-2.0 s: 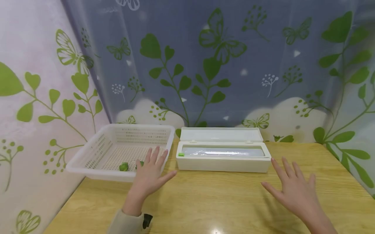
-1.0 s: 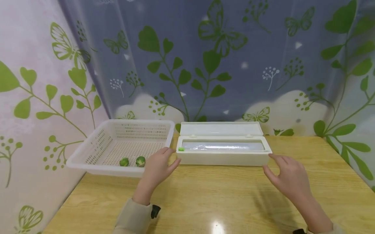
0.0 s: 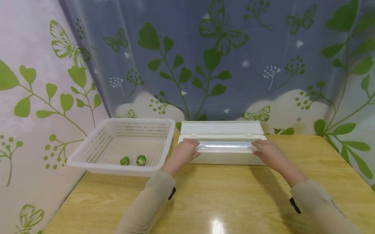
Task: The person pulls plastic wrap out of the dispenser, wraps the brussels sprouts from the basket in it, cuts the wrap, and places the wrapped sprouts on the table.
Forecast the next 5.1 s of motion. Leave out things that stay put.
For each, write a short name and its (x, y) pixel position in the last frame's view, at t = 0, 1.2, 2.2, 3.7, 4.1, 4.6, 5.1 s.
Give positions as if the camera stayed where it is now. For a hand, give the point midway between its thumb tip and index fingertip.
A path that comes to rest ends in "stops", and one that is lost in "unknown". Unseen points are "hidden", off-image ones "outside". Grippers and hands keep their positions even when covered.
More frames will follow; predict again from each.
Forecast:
left hand: (199, 147) (197, 147) (197, 144) (194, 139) (195, 140) (195, 137) (194, 134)
right hand: (249, 147) (249, 149) (249, 146) (249, 139) (249, 140) (251, 138) (252, 136)

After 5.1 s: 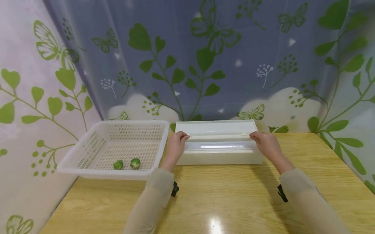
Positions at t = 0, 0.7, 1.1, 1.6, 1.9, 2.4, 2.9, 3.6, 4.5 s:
clear plastic wrap: (219, 141) (220, 139) (221, 138) (221, 137) (222, 136) (222, 136) (223, 135) stops
left hand: (189, 135) (188, 132) (188, 130) (187, 129) (187, 128) (187, 128) (187, 126) stops
right hand: (247, 136) (249, 134) (252, 131) (253, 130) (254, 129) (256, 128) (259, 127) (262, 126) (266, 125)

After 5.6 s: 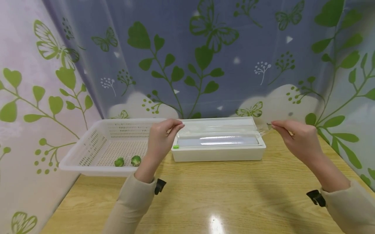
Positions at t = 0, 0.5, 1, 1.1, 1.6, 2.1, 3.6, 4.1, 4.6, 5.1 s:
clear plastic wrap: (224, 131) (225, 134) (225, 138) (225, 138) (227, 144) (227, 152) (222, 169) (222, 172) stops
left hand: (184, 125) (183, 129) (183, 136) (183, 138) (187, 151) (191, 166) (186, 188) (185, 194) stops
right hand: (269, 126) (270, 131) (270, 137) (270, 137) (272, 141) (269, 153) (261, 187) (261, 196) (258, 198) (256, 199)

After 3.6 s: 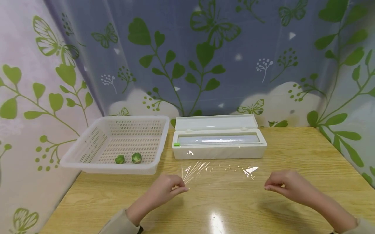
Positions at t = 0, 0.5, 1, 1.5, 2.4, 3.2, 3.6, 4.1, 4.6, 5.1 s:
left hand: (186, 186) (185, 192) (184, 194) (183, 194) (184, 196) (184, 195) (184, 196) (182, 196) (186, 190) (183, 175)
right hand: (261, 186) (261, 194) (259, 196) stops

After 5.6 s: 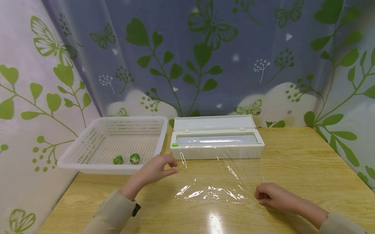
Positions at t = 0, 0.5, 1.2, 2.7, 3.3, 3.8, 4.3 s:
left hand: (178, 167) (172, 160) (159, 149) (126, 146) (126, 152) (125, 155) (123, 160)

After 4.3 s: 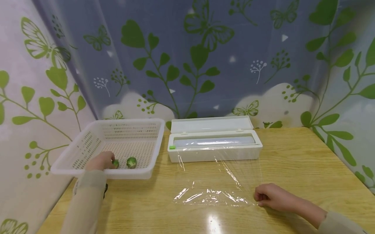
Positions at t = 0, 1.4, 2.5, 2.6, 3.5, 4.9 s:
brussels sprout: (114, 164) (139, 133) (187, 152) (191, 154) (214, 183) (213, 181)
left hand: (119, 164) (143, 134) (189, 152) (193, 155) (214, 180) (212, 178)

